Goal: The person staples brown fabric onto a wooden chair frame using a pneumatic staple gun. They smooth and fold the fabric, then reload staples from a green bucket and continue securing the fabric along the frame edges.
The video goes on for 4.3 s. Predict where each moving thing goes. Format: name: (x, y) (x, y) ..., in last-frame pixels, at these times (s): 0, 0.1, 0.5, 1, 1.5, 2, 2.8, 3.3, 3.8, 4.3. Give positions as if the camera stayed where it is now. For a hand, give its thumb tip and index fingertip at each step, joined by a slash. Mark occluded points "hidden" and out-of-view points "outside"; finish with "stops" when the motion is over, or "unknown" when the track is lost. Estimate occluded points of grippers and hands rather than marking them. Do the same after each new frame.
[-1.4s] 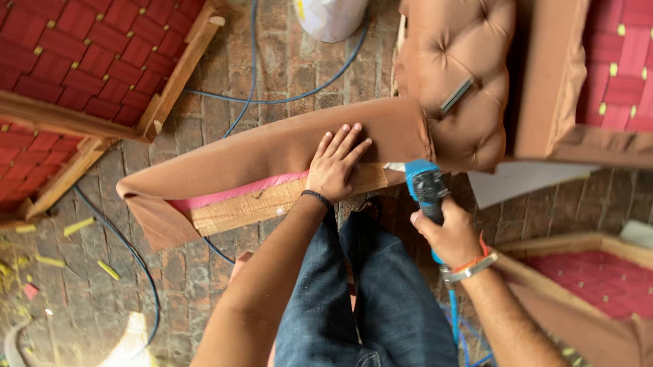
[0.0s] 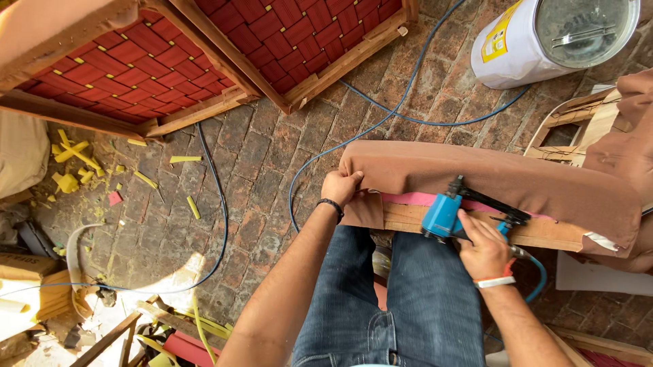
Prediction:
blue pneumatic staple gun: (464, 215) (455, 215) (507, 211) (465, 211) (484, 197) (469, 185) (413, 155) stops
wooden chair panel covered in brown fabric: (490, 194) (487, 195) (483, 192) (485, 193) (478, 191) (471, 184) (456, 175) (453, 171) stops
left hand: (363, 170)/(362, 180) (361, 172)/(362, 180) (371, 179)/(348, 165) (347, 184)/(341, 176) (351, 188)/(346, 189) (355, 187)/(350, 194) (338, 171)/(355, 186) (361, 176)/(350, 193) (360, 176)/(366, 185) (355, 180)/(357, 191)
right hand: (463, 237)/(462, 210) (457, 235)/(453, 208) (497, 230)/(510, 204) (478, 231)/(472, 204) (481, 222)/(490, 193) (438, 198)/(447, 172) (361, 184)/(353, 182) (361, 189)/(358, 190) (376, 175)/(374, 174) (372, 147)/(360, 140)

